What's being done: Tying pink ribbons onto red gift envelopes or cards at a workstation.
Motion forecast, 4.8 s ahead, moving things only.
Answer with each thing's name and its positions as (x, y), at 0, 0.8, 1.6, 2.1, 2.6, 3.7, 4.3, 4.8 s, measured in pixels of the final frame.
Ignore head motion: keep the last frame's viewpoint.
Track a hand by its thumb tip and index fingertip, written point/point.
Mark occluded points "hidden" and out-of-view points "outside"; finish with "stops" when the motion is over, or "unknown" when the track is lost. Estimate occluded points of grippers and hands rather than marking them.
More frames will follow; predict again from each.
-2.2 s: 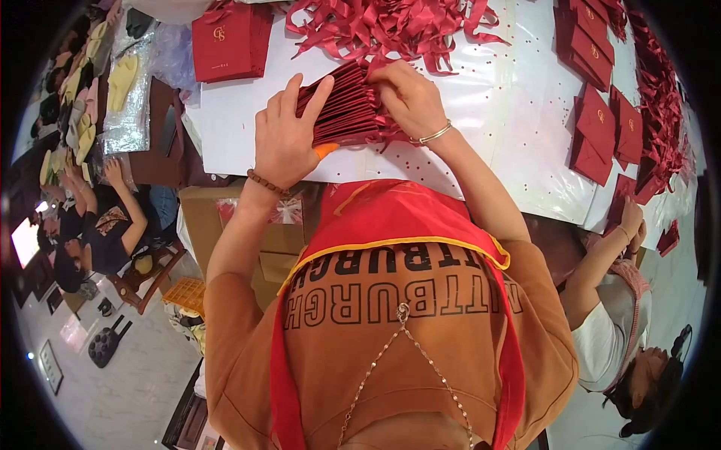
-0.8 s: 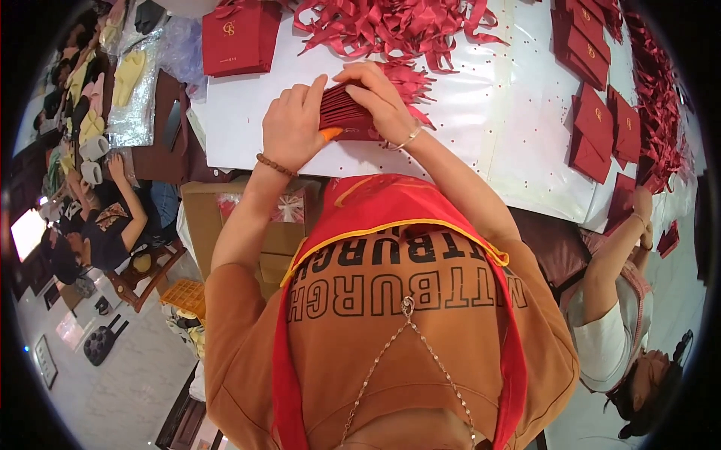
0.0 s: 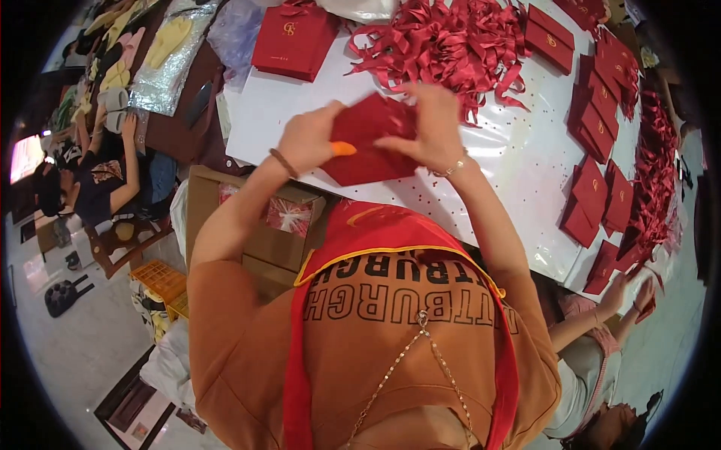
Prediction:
stack of red gift bags with ribbon handles: (370, 141) (358, 175) (355, 173) (344, 162) (249, 131) (257, 117) (260, 126) (260, 123)
left hand: (351, 147)/(342, 114) (325, 174)/(341, 165) (325, 167)/(338, 155) (325, 165)/(323, 137) (231, 140)/(239, 117) (253, 110)/(252, 104) (250, 122)/(248, 112) (249, 120)/(249, 112)
right hand: (382, 138)/(405, 89) (387, 149)/(390, 127) (415, 130)/(378, 136) (378, 160)/(372, 150) (273, 121)/(275, 103) (279, 109)/(256, 99) (267, 119)/(256, 91) (281, 111)/(280, 86)

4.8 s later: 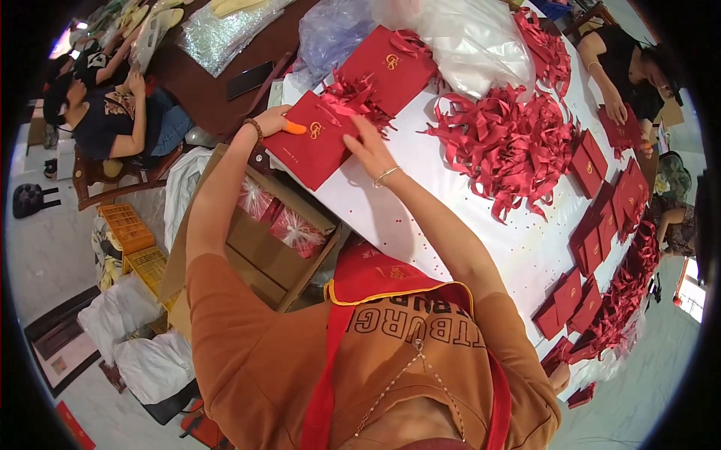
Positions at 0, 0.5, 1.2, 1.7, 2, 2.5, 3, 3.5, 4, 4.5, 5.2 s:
pile of pink ribbons: (500, 144) (500, 144) (500, 144) (500, 144) (497, 121) (495, 126) (479, 121) stops
stack of red gift bags without handles: (588, 164) (588, 164) (588, 164) (588, 164) (588, 164) (588, 164) (585, 162) (582, 152) (601, 223) (541, 278) (522, 274)
left hand: (302, 128)/(302, 117) (313, 120)/(315, 108) (368, 112)/(374, 93) (525, 232)/(533, 230) (521, 172)/(524, 150) (521, 204)/(525, 189) (555, 172)/(566, 156) (547, 169)/(564, 152) (570, 177)/(576, 154) (522, 269)/(555, 248) (512, 271)/(517, 247)
right hand: (345, 139)/(352, 113) (356, 188)/(348, 170) (476, 253)/(478, 244) (496, 262)/(496, 252) (525, 243)/(524, 234) (531, 211)/(531, 204) (579, 168)/(596, 186) (581, 165)/(592, 175) (597, 237)/(615, 225) (535, 284)/(570, 256) (540, 274)/(558, 261)

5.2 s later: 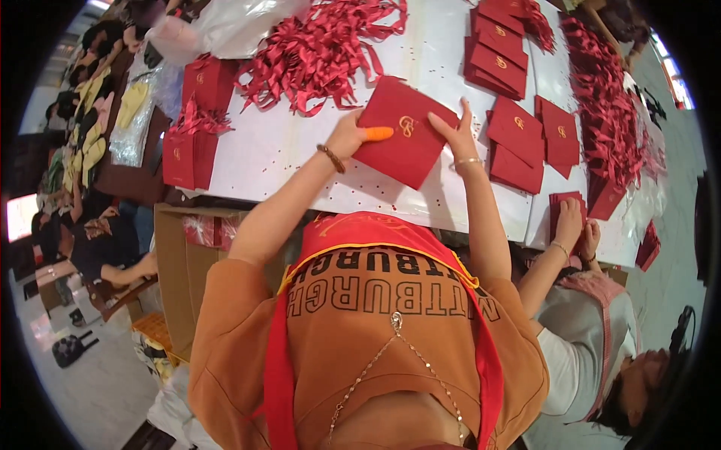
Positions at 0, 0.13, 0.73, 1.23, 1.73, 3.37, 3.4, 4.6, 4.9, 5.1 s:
stack of red gift bags without handles: (403, 132) (393, 153) (375, 177) (383, 179) (377, 176) (381, 182) stops
single red gift bag with gold logo: (403, 134) (393, 153) (374, 177) (382, 179) (376, 175) (374, 183) stops
pink satin ribbon: hidden hidden (317, 108) (307, 143) (325, 184) (326, 199) (325, 199) (350, 155) (341, 162) (334, 168)
left hand: (390, 136)/(384, 115) (379, 153)/(377, 141) (323, 110)/(317, 107) (278, 139)/(277, 130) (319, 146)/(323, 136) (356, 150)/(358, 147) (356, 150)/(358, 147) (361, 128)/(359, 132) (344, 148)/(341, 131) (324, 183)/(328, 151)
right hand: (426, 117)/(458, 99) (409, 142)/(433, 122) (385, 165)/(407, 134) (392, 167)/(417, 141) (388, 159)/(399, 131) (369, 158)/(366, 146) (369, 158)/(366, 146) (357, 163)/(362, 152) (367, 156)/(367, 142) (368, 158)/(367, 145)

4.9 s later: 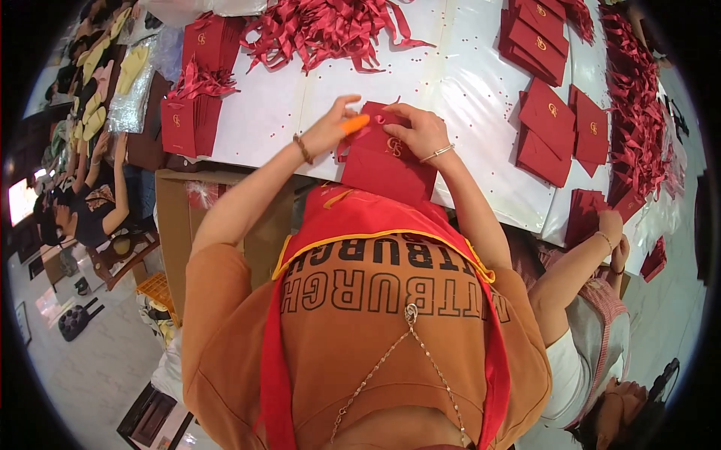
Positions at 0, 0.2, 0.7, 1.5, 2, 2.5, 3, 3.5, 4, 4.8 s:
pink satin ribbon: (358, 130) (350, 136) (313, 107) (382, 122) (338, 141) (337, 141) (337, 139) (337, 139) (338, 138) (338, 146)
left hand: (363, 115)/(360, 96) (338, 153)/(344, 117) (252, 102)/(266, 82) (408, 128)/(408, 110) (401, 139)/(405, 130) (396, 128)/(398, 123) (401, 131)/(400, 128) (402, 133)/(404, 132) stops
right hand: (388, 127)/(389, 112) (388, 128)/(388, 115) (388, 131)/(389, 117) (414, 145)/(420, 133) (412, 144)/(417, 131) (409, 141)/(418, 131) (411, 142)/(414, 127) (412, 141)/(415, 128) stops

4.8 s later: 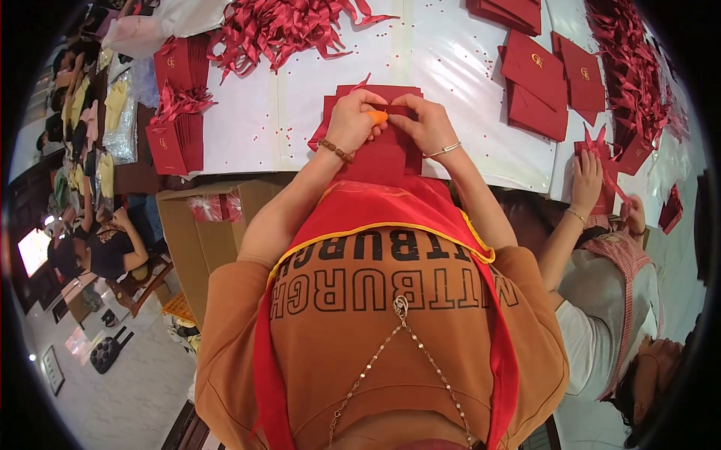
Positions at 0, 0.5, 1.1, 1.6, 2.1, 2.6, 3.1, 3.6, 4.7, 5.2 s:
single red gift bag with gold logo: (367, 141) (364, 141) (360, 144) (357, 139) (353, 134) (383, 124) (373, 138) stops
pink satin ribbon: (317, 136) (312, 136) (329, 136) (344, 132) (370, 98) (365, 78) (358, 91) (349, 89) (359, 74) (360, 74)
pink satin ribbon: hidden hidden hidden hidden hidden hidden (316, 45) (298, 82) (319, 72) (322, 73)
left hand: (382, 114)/(384, 105) (376, 111)/(377, 106) (379, 99)/(373, 104) (385, 76)/(384, 78) (323, 29)/(339, 25) (351, 82)/(349, 70) (341, 59)/(341, 52) (304, 136)/(306, 125) (344, 109)/(346, 104) (350, 106)/(350, 101)
right hand: (394, 118)/(394, 107) (392, 119)/(390, 108) (386, 121)/(386, 112) (381, 123)/(385, 103) (386, 126)/(394, 100) (457, 78)/(449, 84) (375, 123)/(377, 104) (368, 117)/(368, 97) (364, 118)/(364, 96) (364, 116)/(360, 94)

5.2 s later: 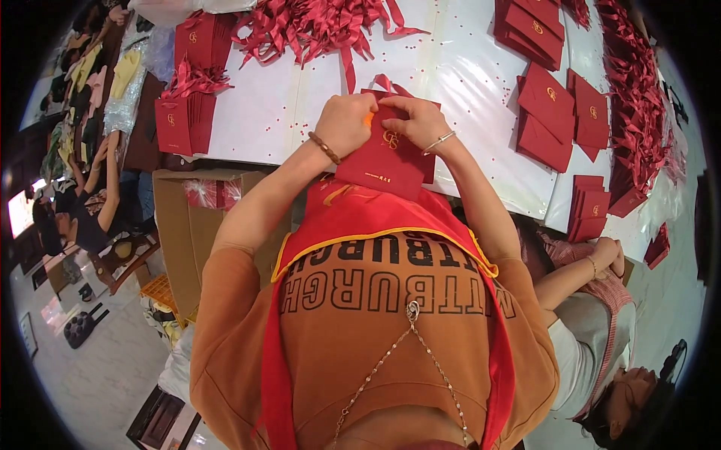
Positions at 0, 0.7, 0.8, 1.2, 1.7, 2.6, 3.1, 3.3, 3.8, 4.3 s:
pink satin ribbon: (385, 82) (405, 88) (401, 88) (392, 91) (396, 95) (394, 92) (416, 92) (415, 94) (420, 96) (392, 89)
pink satin ribbon: (349, 74) (350, 64) (346, 62) (347, 65) (343, 62) (346, 61) (376, 103) (387, 103) (339, 110) (335, 117)
left hand: (371, 112)/(372, 107) (367, 105)/(361, 106) (367, 113)/(361, 114) (379, 109)/(379, 109) (376, 103)/(382, 108) outside (392, 86)/(401, 84) (389, 89)/(404, 77) (402, 108)/(410, 95) (401, 130)/(398, 126)
right hand: (384, 124)/(382, 102) (382, 131)/(388, 115) (378, 132)/(383, 116) (387, 128)/(391, 115) (382, 132)/(381, 123) (386, 128)/(386, 118) (385, 124)/(390, 110) (386, 129)/(393, 111) (410, 138)/(419, 118) (413, 133)/(421, 122)

